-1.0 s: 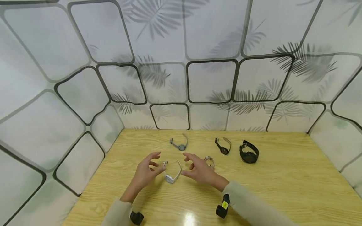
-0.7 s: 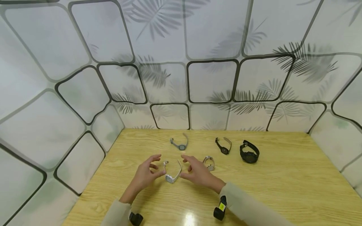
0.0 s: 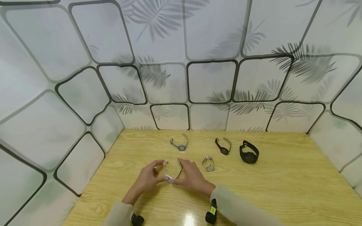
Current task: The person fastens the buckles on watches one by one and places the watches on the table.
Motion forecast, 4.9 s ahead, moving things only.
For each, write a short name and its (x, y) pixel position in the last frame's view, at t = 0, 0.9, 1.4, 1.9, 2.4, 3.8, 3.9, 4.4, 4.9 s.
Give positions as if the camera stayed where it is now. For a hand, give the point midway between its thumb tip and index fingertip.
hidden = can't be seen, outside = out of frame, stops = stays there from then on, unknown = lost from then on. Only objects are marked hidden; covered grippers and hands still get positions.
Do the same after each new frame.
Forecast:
white digital watch: (170, 176) (172, 176) (172, 175) (172, 175) (173, 175) (179, 170) (179, 170) (178, 173) (179, 174)
left hand: (167, 169) (168, 171) (169, 170) (169, 170) (170, 168) (174, 162) (174, 162) (174, 162) (173, 159)
right hand: (174, 169) (173, 170) (173, 169) (174, 169) (174, 169) (183, 154) (184, 153) (183, 157) (183, 158)

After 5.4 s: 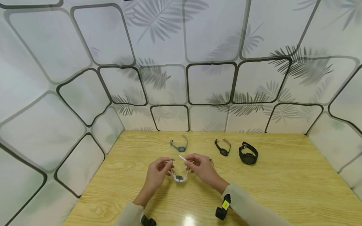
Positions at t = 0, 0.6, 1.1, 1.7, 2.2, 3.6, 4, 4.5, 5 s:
white digital watch: (179, 175) (183, 172) (184, 173) (185, 174) (182, 173) (183, 174) (182, 173) (180, 167) (181, 162)
left hand: (173, 161) (176, 160) (179, 160) (181, 162) (179, 160) (182, 165) (183, 166) (184, 162) (185, 160)
right hand: (184, 161) (185, 163) (184, 162) (184, 163) (184, 166) (184, 168) (184, 168) (186, 160) (184, 156)

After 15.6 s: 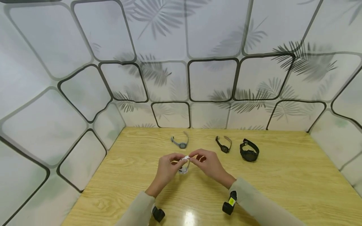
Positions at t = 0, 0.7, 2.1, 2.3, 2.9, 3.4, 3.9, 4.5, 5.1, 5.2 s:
left hand: (187, 158) (188, 158) (185, 155) (185, 155) (185, 156) (185, 159) (184, 162) (177, 161) stops
right hand: (189, 158) (188, 158) (190, 157) (189, 160) (187, 161) (188, 159) (187, 160) (180, 160) stops

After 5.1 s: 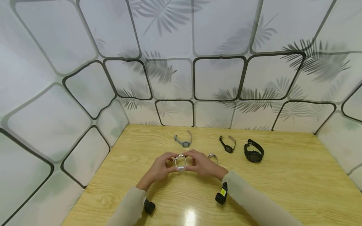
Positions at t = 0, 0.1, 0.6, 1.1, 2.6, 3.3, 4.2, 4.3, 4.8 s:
left hand: (180, 162) (180, 162) (181, 161) (182, 161) (176, 150) (178, 142) (180, 139) stops
right hand: (182, 161) (182, 161) (182, 161) (183, 160) (187, 147) (189, 138) stops

